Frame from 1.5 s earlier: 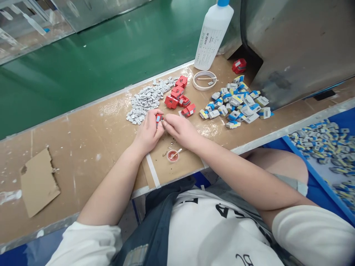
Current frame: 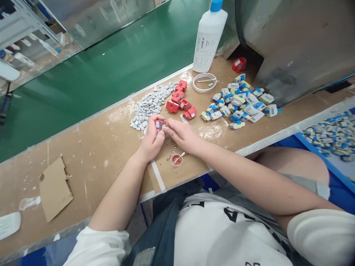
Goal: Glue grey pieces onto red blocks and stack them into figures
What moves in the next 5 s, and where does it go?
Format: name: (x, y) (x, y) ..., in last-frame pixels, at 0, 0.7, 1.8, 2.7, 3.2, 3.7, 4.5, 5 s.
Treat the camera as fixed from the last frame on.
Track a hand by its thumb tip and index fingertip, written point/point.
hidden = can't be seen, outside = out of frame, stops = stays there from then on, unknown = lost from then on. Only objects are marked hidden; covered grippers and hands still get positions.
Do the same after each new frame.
red block with grey and blue details: (160, 125) (159, 124) (160, 126) (161, 125) (157, 125) (158, 125) (161, 124) (164, 117)
left hand: (163, 130)/(162, 120) (161, 128)/(162, 117) (160, 128)/(162, 122) (162, 131)/(163, 122) (155, 121)/(159, 115) (158, 120)/(161, 117) (161, 119)/(161, 117) (159, 125)/(160, 109)
right hand: (163, 129)/(169, 134) (163, 125)/(168, 131) (162, 130)/(166, 134) (163, 130)/(168, 133) (162, 131)/(165, 132) (163, 128)/(165, 132) (160, 132)/(156, 114) (164, 126)/(157, 111)

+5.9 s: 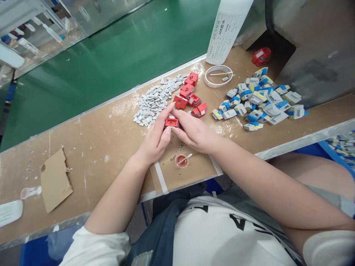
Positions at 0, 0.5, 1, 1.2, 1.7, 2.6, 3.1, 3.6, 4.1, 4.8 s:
red block with grey and blue details: (172, 121) (174, 126) (173, 127) (173, 129) (174, 133) (174, 137) (175, 138) (175, 138) (166, 129) (168, 125)
left hand: (172, 131)/(176, 106) (176, 137)/(180, 112) (172, 137)/(179, 111) (171, 137)/(177, 111) (172, 140)/(179, 112) (172, 149)/(169, 127) (177, 150)/(174, 130) (176, 150)/(174, 129) (169, 140)/(169, 124) (165, 131)/(170, 116)
right hand: (171, 131)/(163, 114) (172, 134)/(166, 121) (173, 135)/(166, 122) (171, 138)/(165, 125) (173, 139)/(165, 128) (179, 146)/(166, 113) (181, 150)/(166, 119) (180, 149)/(164, 119) (175, 136)/(168, 133) (173, 127)/(171, 127)

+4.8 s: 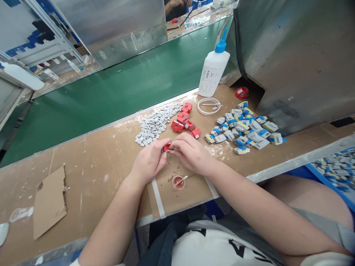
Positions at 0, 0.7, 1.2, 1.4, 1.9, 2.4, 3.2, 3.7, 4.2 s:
left hand: (164, 153)/(169, 141) (167, 150)/(169, 152) (167, 150)/(169, 153) (167, 150)/(169, 153) (168, 150)/(169, 151) (171, 152)/(170, 142) (170, 149)/(171, 139) (170, 150)/(171, 141) (160, 136)/(167, 143)
right hand: (171, 150)/(169, 150) (170, 149)/(168, 148) (172, 149)/(170, 153) (173, 149)/(171, 154) (172, 149)/(169, 151) (175, 152)/(165, 144) (172, 148)/(165, 135) (173, 150)/(164, 136) (168, 148)/(162, 140)

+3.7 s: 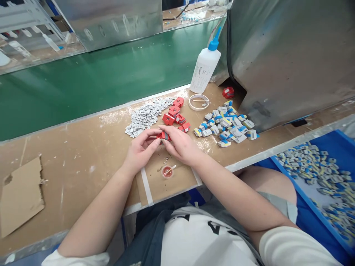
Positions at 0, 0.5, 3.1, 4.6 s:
red block with grey and blue details: (163, 136) (154, 138) (143, 145) (132, 134)
left hand: (161, 141)/(162, 133) (152, 127)/(158, 134) (151, 131)/(151, 140) (115, 117)/(139, 128)
right hand: (163, 141)/(155, 127) (159, 140)/(153, 131) (149, 141)/(155, 139) (154, 122)/(156, 123)

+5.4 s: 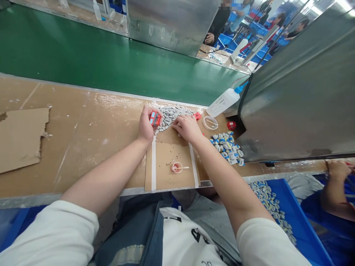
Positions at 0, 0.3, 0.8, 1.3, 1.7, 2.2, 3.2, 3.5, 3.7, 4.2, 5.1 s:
red block with grey and blue details: (155, 120) (159, 120) (164, 125) (171, 129) (171, 130) (173, 132) (175, 133) (176, 133) (175, 131) (174, 130) (177, 139)
small grey piece: hidden (189, 124) (194, 129) (199, 130) (194, 130) (186, 133) (181, 133) (180, 134) (179, 134) (178, 133) (179, 141)
left hand: (142, 101)/(160, 117) (146, 102)/(164, 119) (158, 105)/(169, 123) (168, 111)/(175, 131) (170, 112)/(174, 130) (174, 125)/(175, 131) (175, 129)/(176, 131) (176, 129)/(177, 131) (176, 129)/(176, 131) (175, 129)/(174, 130) (177, 138)/(178, 136)
right hand: (174, 125)/(175, 127) (189, 118)/(188, 120) (197, 129)/(195, 131) (204, 131)/(199, 133) (196, 132)/(193, 129) (185, 133)/(183, 135) (182, 134)/(180, 136) (181, 134)/(179, 136) (180, 135)/(178, 136) (178, 134)/(176, 135) (180, 142)/(182, 149)

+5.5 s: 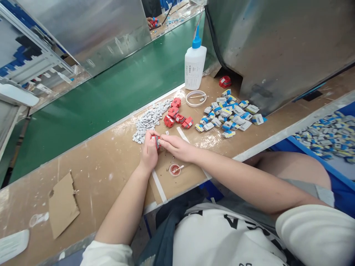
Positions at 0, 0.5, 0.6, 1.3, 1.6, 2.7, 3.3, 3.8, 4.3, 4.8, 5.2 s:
right hand: (158, 142)/(167, 147) (158, 144)/(164, 148) (159, 145)/(165, 147) (160, 142)/(167, 146) (161, 138)/(166, 145) (160, 142)/(165, 146) (160, 143)/(166, 147) (160, 142)/(167, 148) (160, 141)/(168, 147) (158, 143)/(164, 146) (170, 157)/(185, 159)

